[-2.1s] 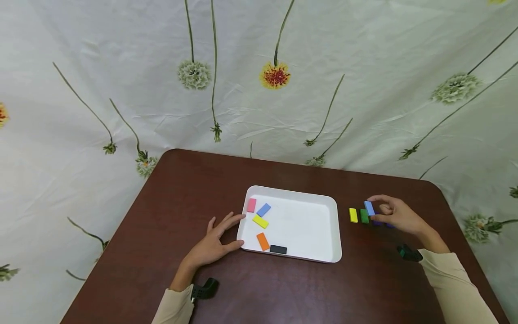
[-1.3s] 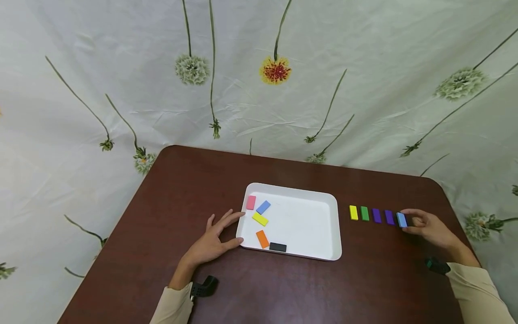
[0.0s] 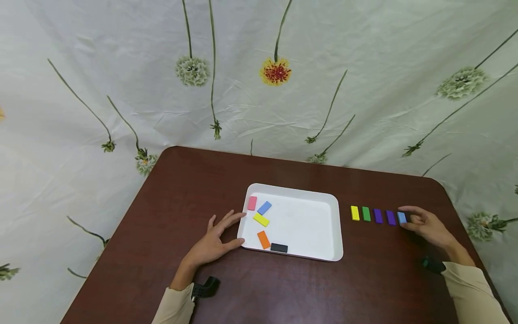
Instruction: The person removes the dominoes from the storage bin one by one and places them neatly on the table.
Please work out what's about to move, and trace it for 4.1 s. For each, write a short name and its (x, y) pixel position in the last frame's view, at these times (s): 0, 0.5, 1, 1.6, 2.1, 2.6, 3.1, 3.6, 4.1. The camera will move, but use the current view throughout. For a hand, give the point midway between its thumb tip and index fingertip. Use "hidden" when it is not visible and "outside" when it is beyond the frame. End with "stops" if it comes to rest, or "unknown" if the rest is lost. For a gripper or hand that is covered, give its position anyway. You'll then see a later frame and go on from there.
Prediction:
yellow domino: (261, 220) (261, 220) (261, 220) (261, 220) (261, 220) (263, 222) (266, 218) (297, 209) (370, 231)
right hand: (388, 215) (364, 206) (326, 200) (265, 213) (254, 220) (253, 223) (255, 221) (287, 211) (359, 230)

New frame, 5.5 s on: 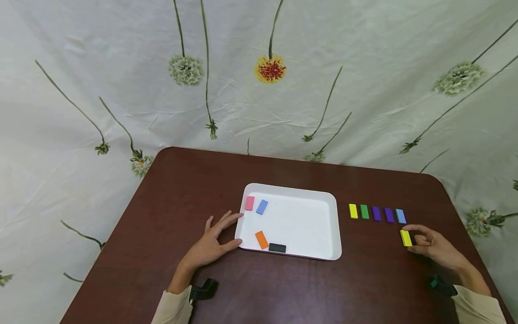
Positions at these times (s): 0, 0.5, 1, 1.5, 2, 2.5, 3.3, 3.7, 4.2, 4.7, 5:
light blue domino: (261, 207) (261, 207) (261, 207) (261, 207) (261, 207) (262, 207) (283, 202) (331, 200) (371, 222) (388, 233) (392, 235)
right hand: (392, 238) (388, 236) (343, 224) (285, 210) (254, 205) (252, 209) (272, 203) (319, 202) (359, 222) (375, 232) (378, 235)

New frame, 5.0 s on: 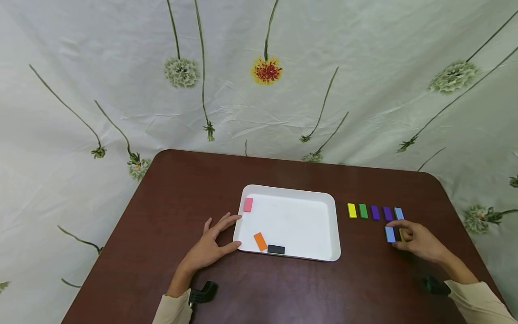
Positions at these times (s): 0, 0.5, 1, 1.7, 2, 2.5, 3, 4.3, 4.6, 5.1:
black domino: (276, 249) (276, 249) (276, 249) (276, 249) (276, 249) (276, 249) (276, 249) (287, 235) (304, 219) (351, 221)
right hand: (377, 234) (378, 234) (379, 233) (368, 224) (340, 222) (287, 229) (265, 247) (277, 237) (293, 223) (339, 223)

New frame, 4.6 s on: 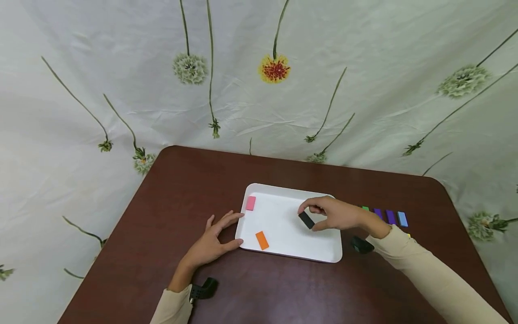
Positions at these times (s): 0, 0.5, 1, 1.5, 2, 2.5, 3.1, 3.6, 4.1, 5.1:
black domino: (307, 220) (355, 223) (380, 234) (383, 237) (384, 236) (383, 236) stops
right hand: (296, 223) (342, 224) (365, 234) (369, 237) (368, 237) (367, 237) (329, 220) (291, 218) (262, 231) (252, 241)

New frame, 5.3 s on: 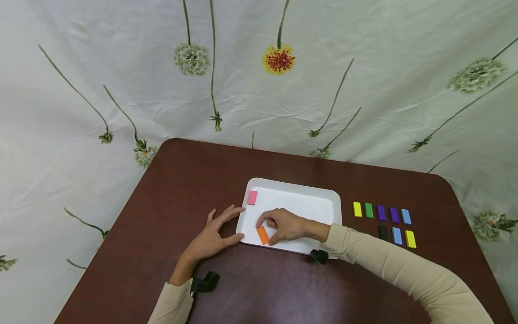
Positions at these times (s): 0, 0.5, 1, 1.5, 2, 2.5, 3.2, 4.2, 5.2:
orange domino: (263, 235) (268, 237) (271, 229) (321, 208) (362, 217) (372, 230) stops
pink domino: (253, 197) (253, 197) (253, 197) (253, 197) (253, 197) (253, 197) (253, 197) (253, 197) (270, 194)
right hand: (254, 236) (257, 238) (261, 231) (309, 210) (349, 218) (358, 229) (351, 220) (247, 201) (262, 196)

